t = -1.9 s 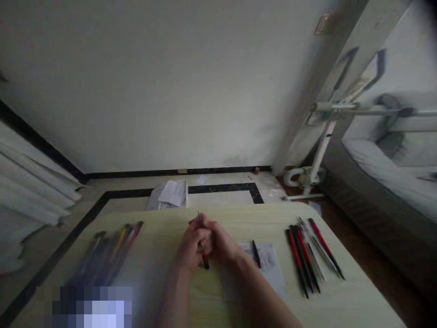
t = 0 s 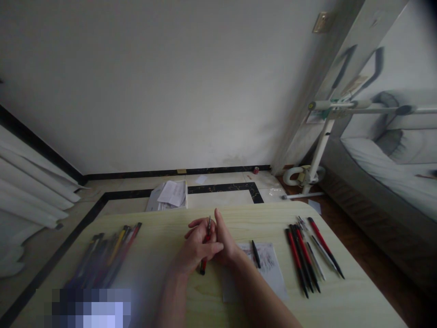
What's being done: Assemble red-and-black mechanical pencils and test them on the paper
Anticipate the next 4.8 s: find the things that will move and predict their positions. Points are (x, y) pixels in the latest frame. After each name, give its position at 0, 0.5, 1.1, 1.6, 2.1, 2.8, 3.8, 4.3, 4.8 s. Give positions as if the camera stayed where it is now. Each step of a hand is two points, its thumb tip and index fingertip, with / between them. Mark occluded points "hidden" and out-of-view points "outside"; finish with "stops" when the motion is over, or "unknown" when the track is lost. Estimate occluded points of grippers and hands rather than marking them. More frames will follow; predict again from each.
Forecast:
left hand: (221, 246)/(213, 237) (222, 244)/(213, 236) (221, 244)/(212, 236) (222, 243)/(211, 235) (221, 239)/(210, 233) (222, 243)/(211, 235) (215, 232)/(213, 236) (211, 227)/(204, 238) (211, 241)/(204, 231)

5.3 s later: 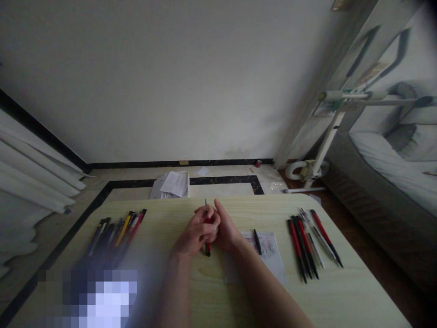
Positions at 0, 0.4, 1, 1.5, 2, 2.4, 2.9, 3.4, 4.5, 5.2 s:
red mechanical pencil barrel: (207, 236) (207, 237) (209, 246) (204, 238) (207, 234) (205, 228) (208, 228) (199, 223) (212, 232) (214, 230)
black pencil grip and tip: (257, 241) (257, 241) (257, 241) (257, 238) (261, 234) (252, 229) (232, 196) (222, 232) (243, 197) (241, 196)
scribbled white paper: (262, 258) (262, 258) (262, 258) (262, 258) (254, 257) (250, 259) (250, 259) (250, 259) (253, 246) (256, 248)
left hand: (216, 228)/(208, 218) (214, 225)/(213, 218) (211, 232)/(217, 221) (211, 223)/(216, 218) (208, 215)/(217, 218) (206, 213)/(212, 218) (210, 213)/(218, 215) (196, 216)/(203, 215) (220, 221)/(227, 221) (220, 220)/(226, 225)
right hand: (215, 201)/(202, 213) (215, 202)/(197, 216) (245, 225)/(243, 227) (256, 243)/(258, 241) (262, 238)/(258, 232) (253, 230)/(255, 221) (237, 193)/(236, 191) (221, 232)/(215, 227) (248, 196)/(246, 190) (244, 196)/(242, 189)

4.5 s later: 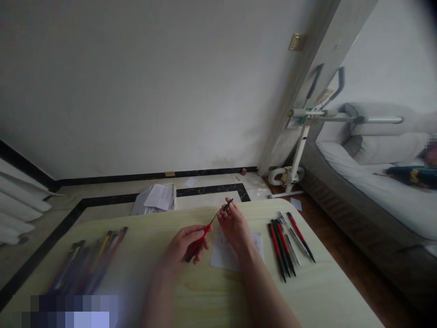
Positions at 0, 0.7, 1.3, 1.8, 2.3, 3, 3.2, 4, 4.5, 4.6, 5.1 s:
black pencil grip and tip: (227, 206) (225, 205) (223, 206) (214, 212) (211, 212) (208, 212) (206, 212) (206, 212) (206, 211) (207, 211) (211, 212)
scribbled white paper: (234, 251) (242, 247) stops
right hand: (231, 204)/(229, 199) (227, 205)/(226, 198) (226, 206)/(225, 199) (216, 213)/(214, 207) (213, 214)/(210, 210) (211, 213)/(206, 210) (208, 214)/(204, 212) (209, 215)/(203, 215) (206, 215)/(201, 218) (206, 216)/(202, 219) (217, 207)/(211, 202)

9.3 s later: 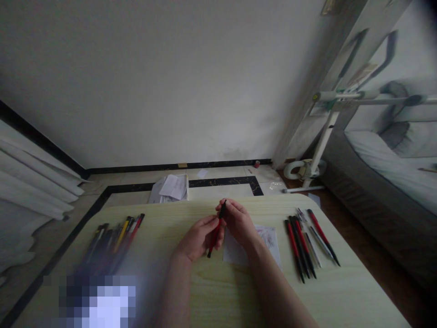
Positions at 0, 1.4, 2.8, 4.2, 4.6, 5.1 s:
red mechanical pencil barrel: (215, 237) (216, 238) (215, 239) (201, 209) (193, 212) (188, 206)
black pencil grip and tip: (223, 210) (222, 211) (222, 210) (225, 203) (216, 208) (212, 208)
left hand: (219, 220)/(225, 224) (221, 221)/(226, 226) (222, 222)/(224, 225) (177, 208)/(212, 204) (199, 207)/(206, 209) (196, 205)/(200, 203)
right hand: (227, 203)/(223, 203) (226, 204)/(224, 207) (226, 204)/(220, 203) (230, 203)/(227, 200) (222, 209)/(219, 205) (217, 211)/(216, 207)

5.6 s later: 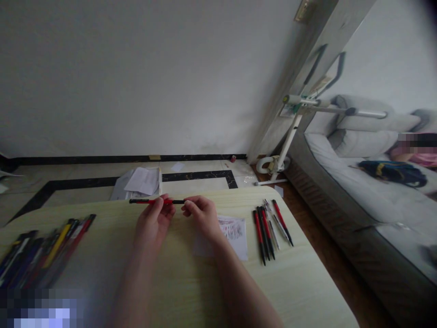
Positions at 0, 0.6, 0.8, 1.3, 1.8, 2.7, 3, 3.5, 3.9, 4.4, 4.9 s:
right hand: (187, 203)/(186, 202) (187, 201)/(186, 203) (187, 200)/(186, 203) (187, 200)/(186, 203) (186, 200)/(186, 204) (187, 200)/(188, 205) (187, 201)/(188, 206) (186, 202)/(188, 210) (185, 203)/(186, 213) (186, 203)/(186, 216) (187, 202)/(187, 220)

